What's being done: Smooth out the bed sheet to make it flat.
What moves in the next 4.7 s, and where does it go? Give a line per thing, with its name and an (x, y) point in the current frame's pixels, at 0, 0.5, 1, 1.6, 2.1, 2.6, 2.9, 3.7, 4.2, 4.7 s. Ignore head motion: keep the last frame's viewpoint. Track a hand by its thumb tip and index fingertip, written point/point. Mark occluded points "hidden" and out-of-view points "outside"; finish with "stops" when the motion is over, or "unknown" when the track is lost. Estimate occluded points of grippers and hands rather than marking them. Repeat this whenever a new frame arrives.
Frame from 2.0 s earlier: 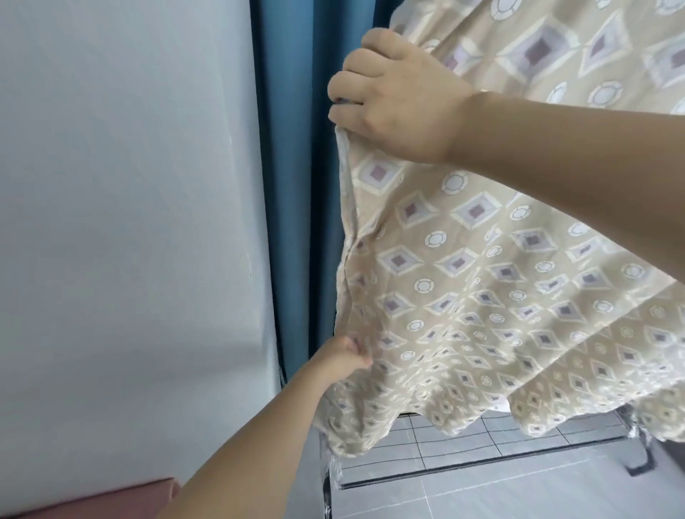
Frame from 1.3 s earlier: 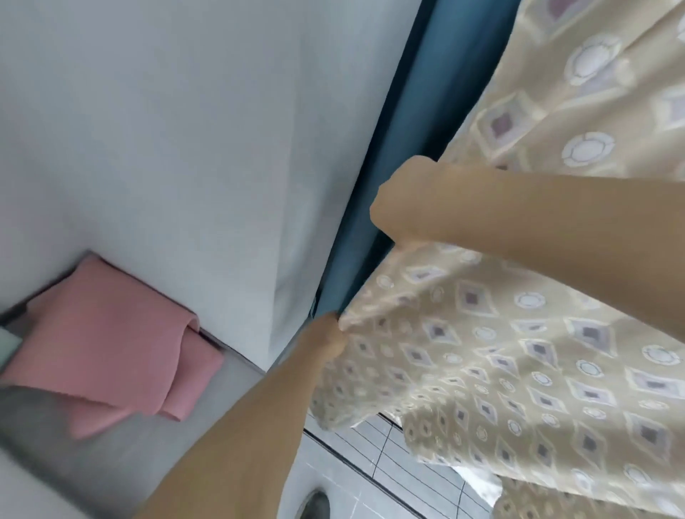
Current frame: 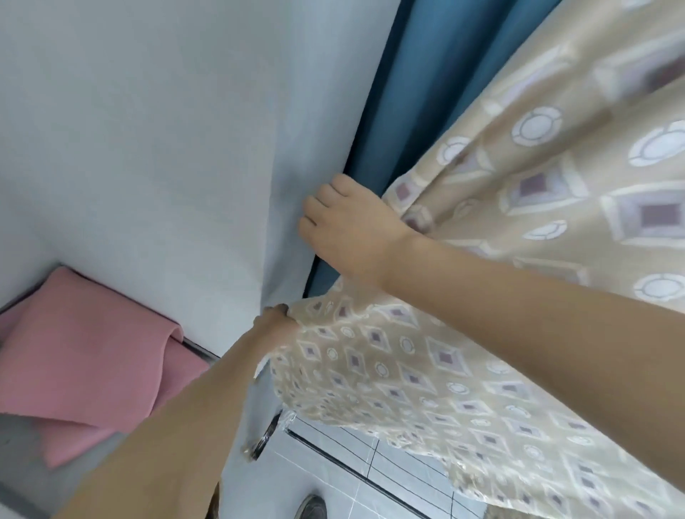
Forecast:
beige diamond-patterned bed sheet: (514, 235) outside outside outside outside outside outside outside outside outside
left hand: (295, 322)/(293, 322) (451, 77)/(439, 106) outside outside outside unknown
right hand: (343, 218)/(344, 239) outside unknown

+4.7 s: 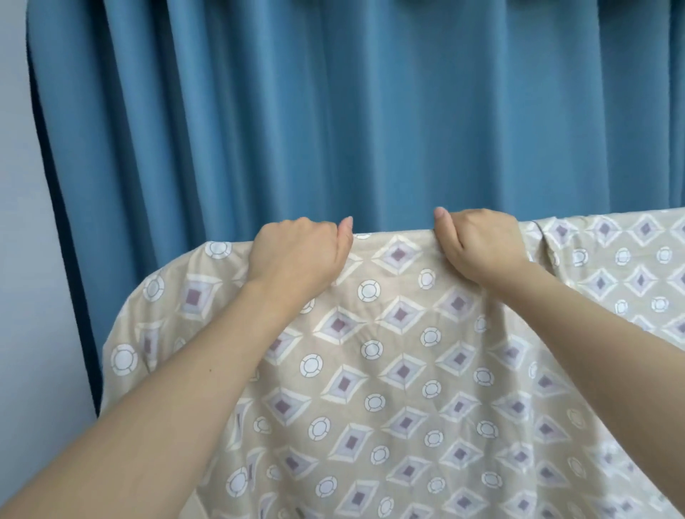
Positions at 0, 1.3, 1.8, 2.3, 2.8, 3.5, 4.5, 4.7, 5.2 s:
beige diamond-patterned bed sheet: (407, 369) (482, 356) (487, 349) (512, 351) (523, 346) (526, 348) (540, 356) (552, 360) (580, 359)
left hand: (348, 216)/(320, 250) (489, 213)/(465, 235) (511, 216)/(487, 230) (547, 213)/(524, 222) (572, 216)/(548, 218) (549, 221)/(536, 221) (549, 228)/(542, 216) (600, 222)/(585, 206) (606, 229)/(593, 216)
right hand: (439, 208)/(462, 242) (546, 201)/(570, 235) (542, 201)/(564, 234) (565, 198)/(572, 230) (600, 196)/(600, 223) (612, 233)/(611, 222) (672, 225)/(668, 223) (650, 229)/(633, 218) outside/(667, 212)

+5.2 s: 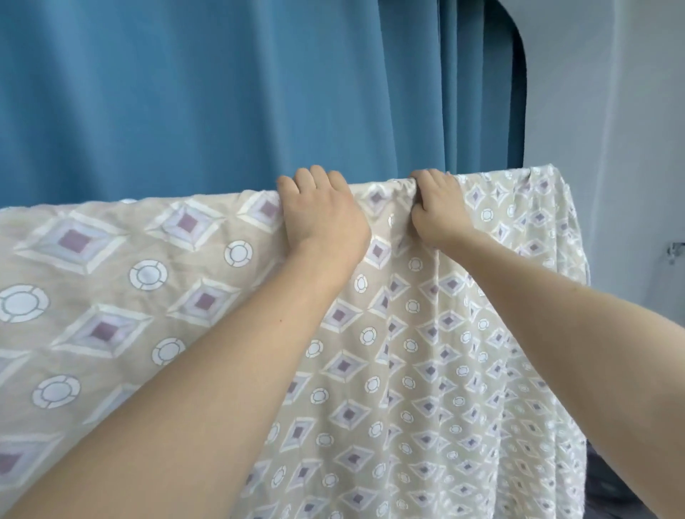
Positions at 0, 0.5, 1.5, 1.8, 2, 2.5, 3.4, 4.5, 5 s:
beige diamond-patterned bed sheet: (332, 353) (358, 307) (429, 266) (427, 266) (444, 261) (475, 245) (498, 243) (522, 240) (525, 260)
left hand: (336, 205)/(329, 189) (362, 195)/(359, 188) (454, 167)/(440, 180) (453, 168)/(441, 183) (469, 168)/(461, 176) (513, 160)/(499, 168) (529, 163)/(525, 173) (562, 160)/(564, 164) (567, 186)/(572, 184)
right hand: (425, 203)/(410, 185) (448, 167)/(433, 177) (464, 160)/(477, 186) (497, 154)/(509, 177) (489, 156)/(504, 180) (515, 153)/(532, 172) (558, 164)/(567, 180) (592, 191)/(588, 195) (587, 272)/(580, 273)

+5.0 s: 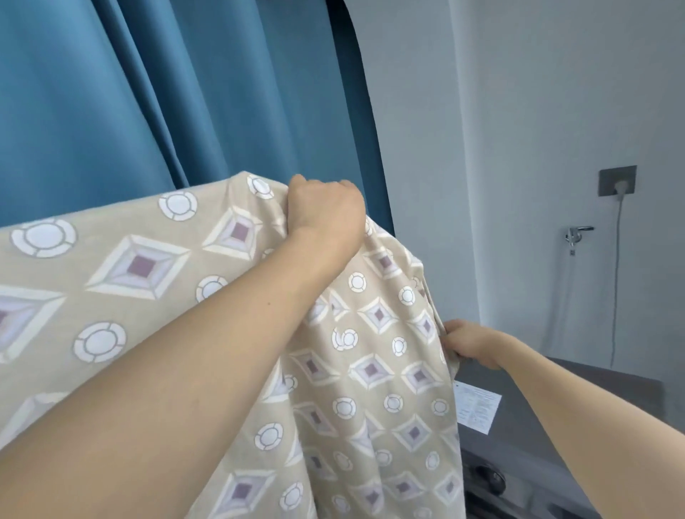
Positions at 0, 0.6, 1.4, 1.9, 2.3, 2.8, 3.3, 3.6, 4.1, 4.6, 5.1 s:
beige diamond-patterned bed sheet: (300, 369) (268, 292) (257, 291) (244, 288) (229, 306) (228, 293) (248, 304) (260, 334) (250, 380) (247, 369) (229, 376)
left hand: (332, 213)/(340, 206) (405, 246)/(413, 244) (392, 243)/(404, 236) (379, 256)/(384, 240) (358, 286)/(354, 271) (340, 258)/(335, 249) (371, 259)/(369, 254) (364, 286)/(374, 267) outside/(368, 463) (372, 418)/(370, 447) (342, 400)/(354, 399)
right hand: (435, 346)/(427, 346) (431, 374)/(424, 391) (414, 406)/(406, 420) (434, 343)/(420, 340) (449, 347)/(440, 342) (533, 229)/(529, 232) (486, 466)/(478, 488) (508, 491)/(507, 510) (433, 384)/(403, 395) (428, 360)/(451, 325) (386, 452)/(381, 430)

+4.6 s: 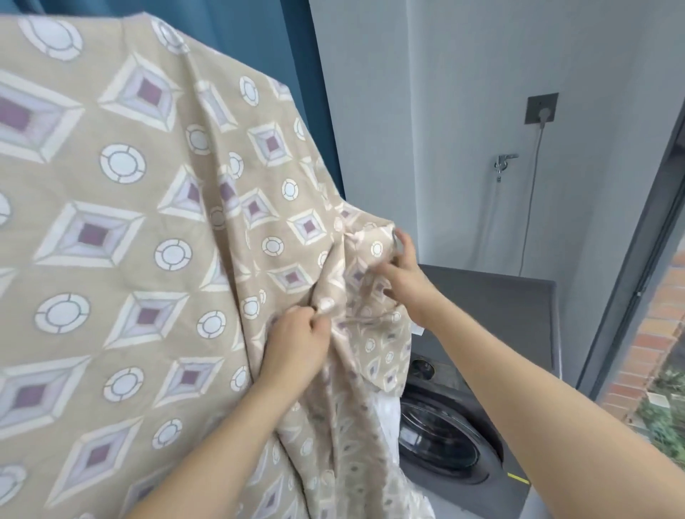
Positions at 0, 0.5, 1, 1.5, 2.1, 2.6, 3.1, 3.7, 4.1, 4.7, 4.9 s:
beige diamond-patterned bed sheet: (187, 278) (167, 285) (171, 278) (198, 273) (213, 279) (197, 282) (167, 273) (227, 284) (241, 280) (224, 281) (227, 277)
left hand: (321, 313)/(320, 337) (291, 296)/(303, 298) (262, 271)/(275, 291) (286, 244)/(293, 248) (351, 361)/(336, 345) (313, 255)/(326, 261) (295, 232)/(244, 232) (366, 328)/(331, 292) (372, 358)/(369, 344) (335, 283)/(340, 284) (344, 294)/(351, 288)
right hand: (372, 260)/(393, 230) (334, 343)/(330, 328) (431, 205)/(430, 217) (448, 178)/(449, 226) (418, 213)/(382, 246) (413, 172)/(385, 177) (468, 62)/(469, 70) (471, 268)/(458, 248) (519, 243)/(509, 194) (459, 302)/(427, 300) (443, 367)/(412, 353)

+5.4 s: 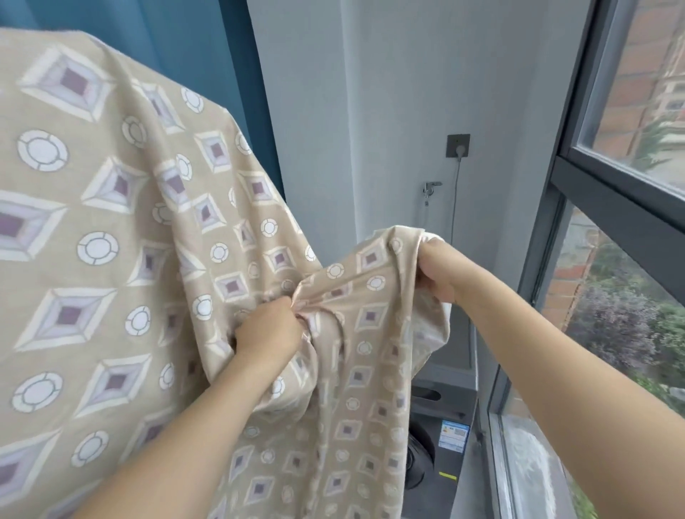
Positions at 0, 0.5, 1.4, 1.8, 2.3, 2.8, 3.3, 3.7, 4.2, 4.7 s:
beige diamond-patterned bed sheet: (182, 289) (191, 290) (164, 294) (164, 296) (197, 299) (203, 291) (197, 284) (203, 287) (209, 292) (189, 320)
left hand: (285, 310)/(288, 318) (384, 341)/(344, 307) (382, 328)/(369, 316) (342, 284)/(314, 313) (431, 318)/(385, 306) (368, 261)/(385, 286) (339, 263)/(348, 267) (299, 307)/(296, 301) (288, 331)/(290, 318) (316, 320)/(321, 292)
right hand: (395, 254)/(384, 257) (423, 229)/(400, 170) (375, 247)/(378, 255) (426, 209)/(423, 209) (419, 157)/(413, 175) (481, 206)/(466, 206) (396, 276)/(376, 280) (481, 217)/(470, 225) (507, 300)/(508, 289) (376, 356)/(381, 330)

